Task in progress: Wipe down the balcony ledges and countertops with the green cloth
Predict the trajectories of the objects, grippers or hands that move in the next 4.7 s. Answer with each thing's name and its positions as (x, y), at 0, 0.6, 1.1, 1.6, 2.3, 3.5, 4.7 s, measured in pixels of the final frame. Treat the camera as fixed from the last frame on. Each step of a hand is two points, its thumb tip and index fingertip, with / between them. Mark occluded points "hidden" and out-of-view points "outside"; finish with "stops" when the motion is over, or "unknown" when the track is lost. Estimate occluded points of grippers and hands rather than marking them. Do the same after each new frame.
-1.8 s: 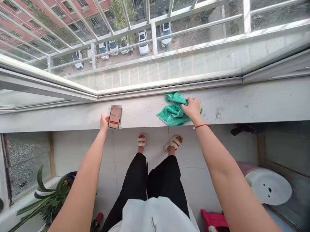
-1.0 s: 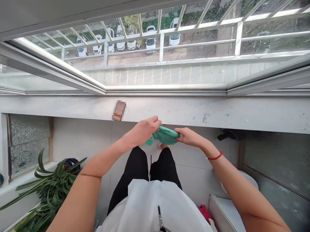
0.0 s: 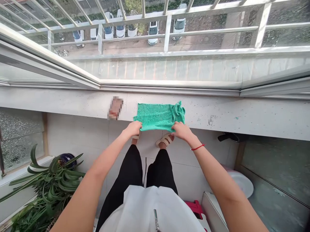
green cloth: (159, 117) (141, 107) (185, 108) (188, 112) (249, 117) (215, 108) (266, 115)
left hand: (138, 127)/(142, 129) (138, 107)/(135, 100) (187, 109)/(181, 100) (178, 115)/(176, 106) (244, 124)/(243, 112) (216, 109)/(207, 97) (266, 122)/(255, 110)
right hand: (172, 129)/(172, 130) (140, 107)/(136, 99) (188, 108)/(182, 101) (181, 112)/(184, 104) (246, 122)/(251, 114) (221, 109)/(210, 102) (273, 120)/(265, 109)

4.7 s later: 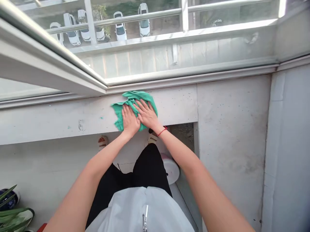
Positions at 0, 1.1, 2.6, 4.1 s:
green cloth: (135, 110) (131, 105) (194, 105) (122, 92)
left hand: (137, 116)/(129, 106) (139, 107)/(131, 100) (188, 110)/(186, 99) (109, 100)/(107, 91)
right hand: (138, 113)/(132, 104) (143, 104)/(132, 100) (190, 109)/(197, 100) (115, 98)/(100, 93)

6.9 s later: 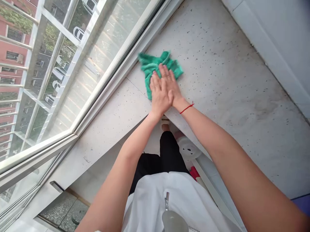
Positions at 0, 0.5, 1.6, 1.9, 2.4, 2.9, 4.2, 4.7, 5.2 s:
green cloth: (160, 72) (113, 131) (129, 124) (138, 106) (152, 70) (181, 25) (220, 76) (234, 80) (193, 16)
left hand: (171, 89)/(162, 78) (121, 145)/(115, 138) (104, 145)/(109, 138) (127, 126)/(128, 119) (154, 78)/(152, 68) (186, 36)/(187, 20) (240, 91)/(241, 73) (244, 96)/(244, 80) (208, 36)/(204, 12)
right hand: (150, 87)/(148, 72) (113, 142)/(107, 138) (148, 124)/(144, 119) (137, 116)/(142, 104) (153, 74)/(152, 59) (187, 30)/(184, 13) (244, 75)/(233, 68) (243, 86)/(237, 75) (198, 22)/(190, 8)

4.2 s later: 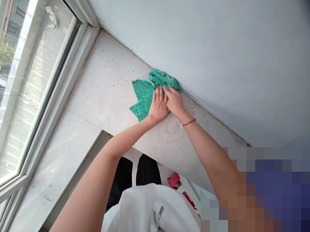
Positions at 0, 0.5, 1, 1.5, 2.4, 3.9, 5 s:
green cloth: (153, 93) (163, 96) (111, 53) (185, 113) (150, 105) (144, 122) (153, 129)
left hand: (169, 104)/(166, 90) (170, 108)/(169, 95) (128, 67)/(119, 49) (194, 126)/(194, 113) (155, 123)/(155, 110) (138, 137)/(139, 125) (143, 141)/(145, 131)
right hand: (165, 93)/(159, 86) (169, 100)/(166, 91) (117, 57)/(108, 47) (195, 121)/(189, 110) (151, 110)/(151, 102) (136, 125)/(137, 120) (144, 132)/(143, 128)

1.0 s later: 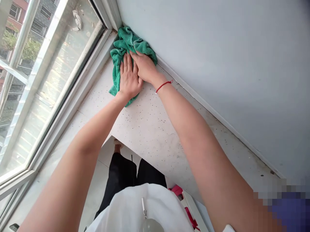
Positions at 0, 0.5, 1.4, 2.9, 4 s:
green cloth: (130, 59) (201, 127) (163, 115) (154, 131) (163, 139)
left hand: (145, 74)/(139, 56) (211, 144)/(212, 129) (167, 134)/(168, 120) (147, 146)/(149, 133) (151, 151)/(154, 139)
right hand: (135, 64)/(128, 53) (212, 137)/(205, 124) (166, 121)/(165, 112) (146, 134)/(147, 128) (154, 142)/(152, 136)

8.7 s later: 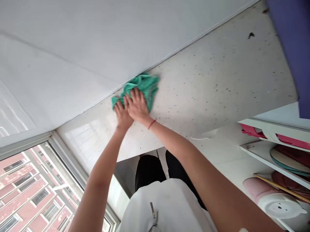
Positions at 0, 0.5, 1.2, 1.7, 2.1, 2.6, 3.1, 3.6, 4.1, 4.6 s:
green cloth: (138, 92) (139, 105) (151, 100) (138, 125) (243, 87) (132, 136) (124, 113) (239, 35) (260, 109) (255, 89)
left hand: (130, 108)/(124, 98) (146, 121)/(134, 114) (138, 119)/(134, 108) (145, 140)/(134, 132) (231, 106)/(229, 93) (126, 154)/(121, 144) (134, 127)/(119, 122) (230, 60)/(220, 45) (254, 124)/(258, 111) (214, 131)/(218, 112)
right hand: (125, 102)/(125, 92) (141, 117)/(134, 111) (137, 114)/(137, 103) (140, 137)/(133, 131) (235, 101)/(233, 89) (123, 151)/(122, 141) (128, 123)/(120, 118) (238, 52)/(228, 40) (260, 121)/(252, 113) (227, 91)/(236, 77)

